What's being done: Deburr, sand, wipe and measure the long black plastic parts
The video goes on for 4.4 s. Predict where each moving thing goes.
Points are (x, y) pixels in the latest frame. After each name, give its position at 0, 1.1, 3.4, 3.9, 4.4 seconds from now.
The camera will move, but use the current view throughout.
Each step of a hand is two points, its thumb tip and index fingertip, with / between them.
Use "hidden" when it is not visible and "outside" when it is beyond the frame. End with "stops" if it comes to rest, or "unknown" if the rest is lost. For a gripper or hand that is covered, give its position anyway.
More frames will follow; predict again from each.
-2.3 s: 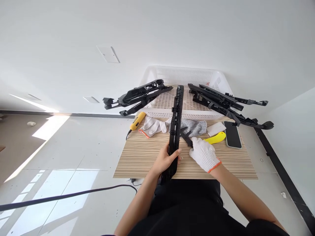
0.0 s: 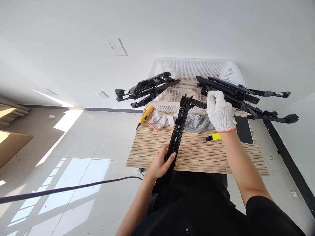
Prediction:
long black plastic part: (175, 141) (175, 141) (195, 120) stops
black caliper: (200, 104) (201, 105) hidden (191, 114) (182, 122)
smartphone: (244, 130) (244, 130) (244, 130) (242, 126) (266, 122)
left hand: (174, 154)/(173, 147) (175, 154)/(174, 147) (253, 150)/(244, 141) (254, 138)/(234, 126) (271, 139)/(253, 124)

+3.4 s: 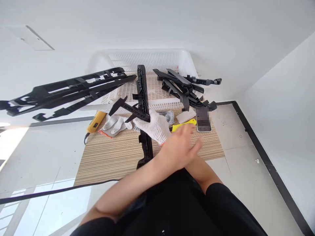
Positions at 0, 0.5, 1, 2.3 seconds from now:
black caliper: hidden (135, 113) (128, 123) (131, 121)
smartphone: (203, 119) (202, 115) (218, 109) (245, 117)
left hand: (197, 140)/(193, 132) (214, 125)/(198, 116) (223, 124)/(211, 112) (242, 118)/(246, 113)

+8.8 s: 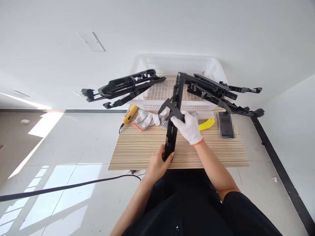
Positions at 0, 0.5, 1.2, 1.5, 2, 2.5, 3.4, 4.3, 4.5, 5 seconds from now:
long black plastic part: (174, 118) (169, 113) (169, 113) (169, 113) (168, 114) (164, 109) (170, 107) (168, 102) stops
black caliper: (176, 113) (182, 115) (179, 119) (178, 118) (178, 117) (180, 122) (182, 119) (179, 127) stops
left hand: (174, 153)/(172, 151) (169, 150)/(167, 144) (169, 150)/(167, 145) (168, 150)/(167, 145) (168, 151)/(167, 145) (167, 147)/(164, 139) (168, 153)/(166, 134) (160, 145)/(156, 134) (160, 144)/(154, 134) (159, 145)/(153, 134)
right hand: (172, 118)/(177, 117) (187, 119)/(186, 105) (185, 120)/(183, 100) (187, 119)/(179, 104) (186, 119)/(191, 116) (186, 126)/(191, 110) (189, 121)/(193, 117) (187, 127)/(187, 115) (190, 126)/(188, 115) (183, 128)/(189, 119)

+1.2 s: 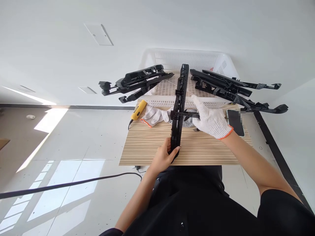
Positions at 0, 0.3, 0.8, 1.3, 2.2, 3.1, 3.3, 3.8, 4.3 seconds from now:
long black plastic part: (179, 109) (179, 109) (178, 110) (174, 105) (182, 103) (180, 98) (181, 97) (180, 97) (180, 94)
black caliper: (190, 115) (189, 114) (189, 114) (191, 118) (193, 115) (189, 123) stops
left hand: (179, 146)/(177, 141) (179, 147)/(176, 141) (179, 147)/(177, 142) (178, 143)/(173, 135) (180, 149)/(177, 130) (173, 141)/(167, 130) (172, 140)/(166, 130) (171, 140)/(164, 130) (176, 143)/(167, 136)
right hand: (196, 116)/(195, 96) (198, 115)/(190, 100) (197, 115)/(201, 113) (198, 122)/(203, 106) (201, 117)/(203, 113) (198, 124)/(198, 111) (201, 123)/(198, 111) (195, 125)/(199, 116) (195, 126)/(201, 121)

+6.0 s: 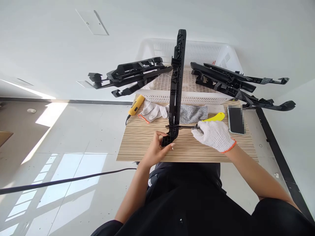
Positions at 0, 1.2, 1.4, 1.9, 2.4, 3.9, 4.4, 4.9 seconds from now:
long black plastic part: (176, 89) (177, 87) (177, 87) (183, 87) (195, 95) (193, 93) (199, 97) (196, 96)
black caliper: (187, 127) (184, 125) (183, 122) (189, 121) (196, 116) (197, 108) (208, 98) (206, 101)
left hand: (173, 143)/(165, 138) (179, 138)/(172, 136) (179, 139)/(172, 136) (178, 140)/(173, 136) (179, 141)/(175, 138) (176, 142)/(172, 140) (174, 140)/(170, 136) (173, 139)/(168, 136)
right hand: (195, 128)/(203, 130) (193, 121)/(200, 125) (197, 121)/(198, 121) (199, 119)/(204, 125) (210, 112)/(207, 120) (208, 103)/(211, 115) (222, 103)/(217, 102) (221, 100)/(219, 100)

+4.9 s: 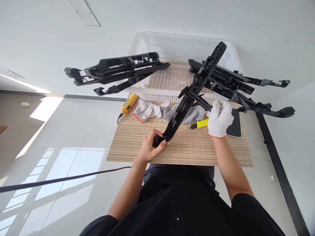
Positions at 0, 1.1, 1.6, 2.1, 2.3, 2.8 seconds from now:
long black plastic part: (191, 96) (181, 94) (175, 91) (170, 90) (171, 89) (175, 90)
black caliper: (202, 102) (209, 103) (198, 113) (192, 137) stops
right hand: (217, 102)/(216, 102) (214, 104)/(209, 107) (219, 103)/(212, 101) unknown

